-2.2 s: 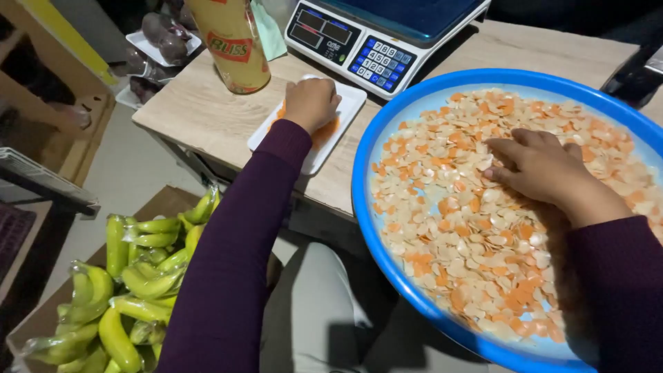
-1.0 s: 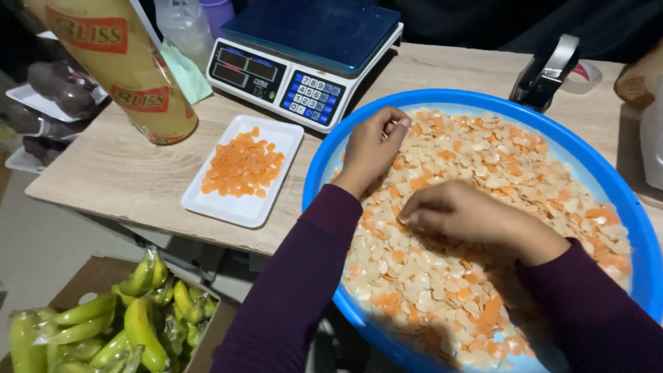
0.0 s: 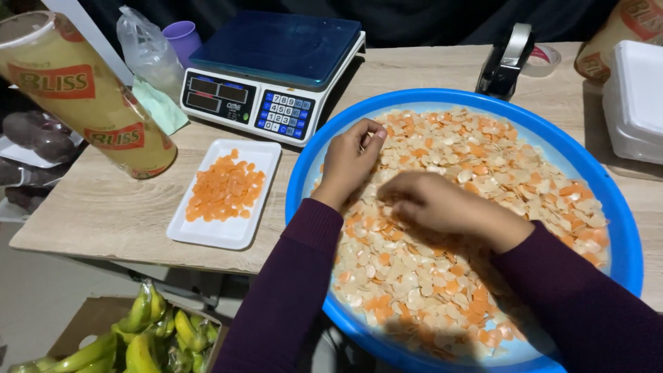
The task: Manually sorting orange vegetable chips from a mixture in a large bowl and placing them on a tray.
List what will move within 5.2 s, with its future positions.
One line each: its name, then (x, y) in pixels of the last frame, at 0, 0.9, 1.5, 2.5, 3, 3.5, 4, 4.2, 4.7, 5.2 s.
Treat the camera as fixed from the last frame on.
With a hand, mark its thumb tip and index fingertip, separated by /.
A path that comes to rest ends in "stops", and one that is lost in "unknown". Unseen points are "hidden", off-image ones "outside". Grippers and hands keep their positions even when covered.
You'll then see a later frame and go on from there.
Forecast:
handful of orange chips: hidden hidden (405, 153) (400, 167) (374, 157) (379, 167) (383, 179) (384, 172) (362, 142) (384, 172)
left hand: (382, 136)/(383, 137) (385, 141)/(387, 140) (405, 146)/(400, 149) (401, 160)/(410, 160) (383, 136)/(381, 154) (385, 137)/(392, 154) (391, 129)/(410, 165) (388, 139)/(401, 165) (363, 130)/(370, 141) (390, 132)/(408, 167)
right hand: (396, 207)/(380, 197) (409, 212)/(410, 208) (408, 182)/(406, 163) (412, 170)/(407, 166) (413, 166)/(407, 166) (404, 179)/(405, 174) (403, 154)/(402, 152) (404, 154)/(396, 146) (395, 196)/(391, 185) (399, 156)/(399, 151)

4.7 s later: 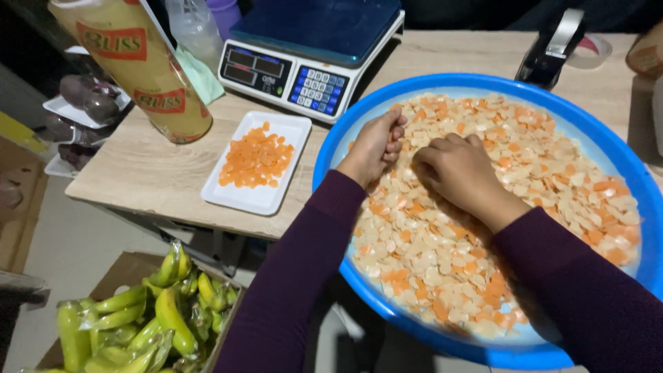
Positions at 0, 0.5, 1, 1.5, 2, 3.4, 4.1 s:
handful of orange chips: (396, 120) (416, 151) (408, 144) (401, 136) (394, 130) hidden hidden
left hand: (398, 109)/(404, 120) (427, 111)/(441, 147) (447, 124)/(446, 145) (448, 143)/(443, 149) (401, 102)/(403, 118) (425, 113)/(429, 128) (452, 133)/(431, 151)
right hand: (424, 177)/(420, 166) (433, 135)/(434, 131) (440, 133)/(436, 134) (457, 126)/(458, 121) (453, 150)/(474, 136) (455, 170)/(456, 175) (447, 141)/(445, 141)

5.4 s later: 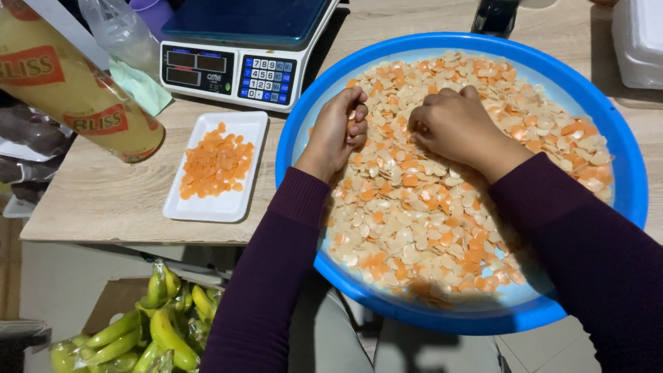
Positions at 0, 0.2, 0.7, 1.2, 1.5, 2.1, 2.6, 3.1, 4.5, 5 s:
handful of orange chips: hidden hidden (391, 105) (391, 108) (375, 134) (362, 116) (363, 116) (371, 125) (343, 107) (363, 125)
left hand: (358, 87)/(363, 96) (359, 88)/(365, 97) (388, 95)/(394, 115) (394, 90)/(403, 113) (380, 88)/(398, 121) (366, 84)/(378, 105) (370, 84)/(380, 106) (376, 85)/(393, 117) (340, 79)/(347, 97) (367, 84)/(380, 124)
right hand: (417, 135)/(415, 126) (416, 142)/(412, 134) (400, 107)/(402, 101) (395, 108)/(396, 98) (385, 118)/(382, 111) (408, 158)/(413, 153) (413, 166)/(413, 160) (410, 99)/(405, 99) (371, 193)/(372, 188) (380, 126)/(382, 123)

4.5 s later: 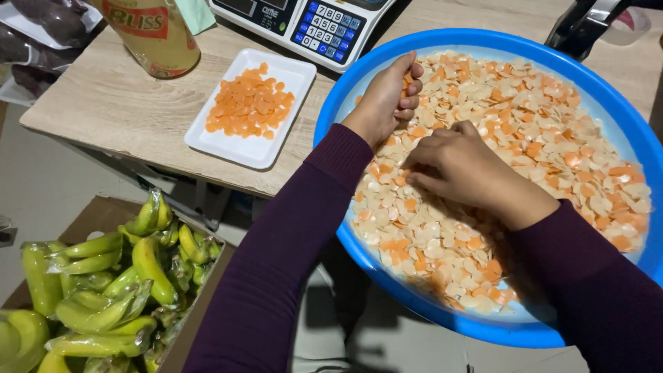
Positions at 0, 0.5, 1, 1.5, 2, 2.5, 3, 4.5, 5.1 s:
handful of orange chips: (407, 83) (429, 107) (412, 85) (410, 84) (411, 86) (426, 108) (415, 91) (427, 125) (420, 96)
left hand: (414, 52)/(416, 74) (451, 64)/(448, 111) (420, 55)/(426, 79) (416, 55)/(423, 78) (418, 55)/(424, 79) (447, 65)/(452, 107) (432, 61)/(427, 84) (444, 61)/(440, 126) (437, 67)/(433, 87)
right hand: (409, 180)/(410, 175) (443, 113)/(447, 111) (424, 147)/(421, 148) (431, 160)/(415, 159) (402, 179)/(402, 176) (448, 106)/(451, 93) (425, 169)/(425, 163) (439, 120)/(446, 117) (485, 92)/(480, 76)

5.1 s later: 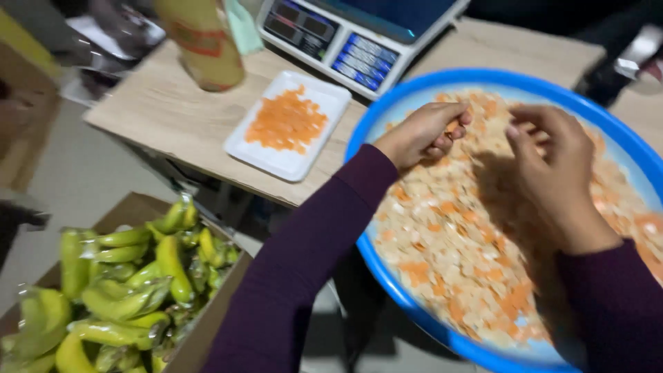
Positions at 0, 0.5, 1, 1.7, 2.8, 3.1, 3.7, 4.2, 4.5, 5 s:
handful of orange chips: (452, 127) (292, 119) stops
handful of orange chips: hidden hidden hidden hidden hidden (516, 132) (491, 106) (463, 114) (462, 114) (472, 118)
left hand: (469, 102)/(463, 120) (312, 100)/(298, 103) (487, 52)/(496, 71) (470, 65)/(481, 83) (494, 85)/(496, 104) (520, 137)/(522, 122) (507, 102)/(503, 103) (472, 98)/(479, 101) (472, 94)/(479, 103) (482, 104)/(493, 107)
right hand: (515, 129)/(511, 114) (522, 128)/(520, 118) (561, 143)/(575, 130) (432, 184)/(429, 154) (478, 158)/(477, 152) (518, 133)/(522, 120) (543, 139)/(532, 126) (522, 152)/(521, 149) (507, 148)/(507, 138) (499, 155)/(502, 143)

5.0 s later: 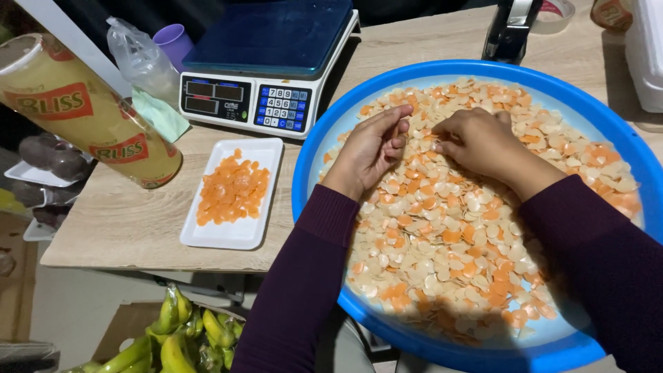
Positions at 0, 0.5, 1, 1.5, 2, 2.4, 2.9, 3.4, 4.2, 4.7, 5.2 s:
handful of orange chips: (396, 126) (396, 130) (393, 129) (392, 129) (395, 130) (394, 130) (397, 130) (389, 132) (396, 134) (401, 136) (381, 130)
left hand: (398, 111)/(410, 110) (401, 115)/(413, 111) (395, 112)/(406, 114) (397, 110)/(406, 113) (398, 111)/(408, 112) (398, 111)/(406, 114) (400, 111)/(409, 113) (378, 108)/(398, 115) (387, 106)/(406, 116) (394, 105)/(413, 115) (368, 105)/(387, 111)
right hand: (438, 148)/(437, 134) (446, 120)/(438, 114) (456, 156)/(459, 153) (453, 160)/(459, 156) (462, 129)/(460, 138) (435, 149)/(422, 136) (436, 117)/(430, 114) (437, 138)/(438, 131) (421, 121)/(415, 120) (416, 130)/(415, 124) (423, 159)/(428, 160)

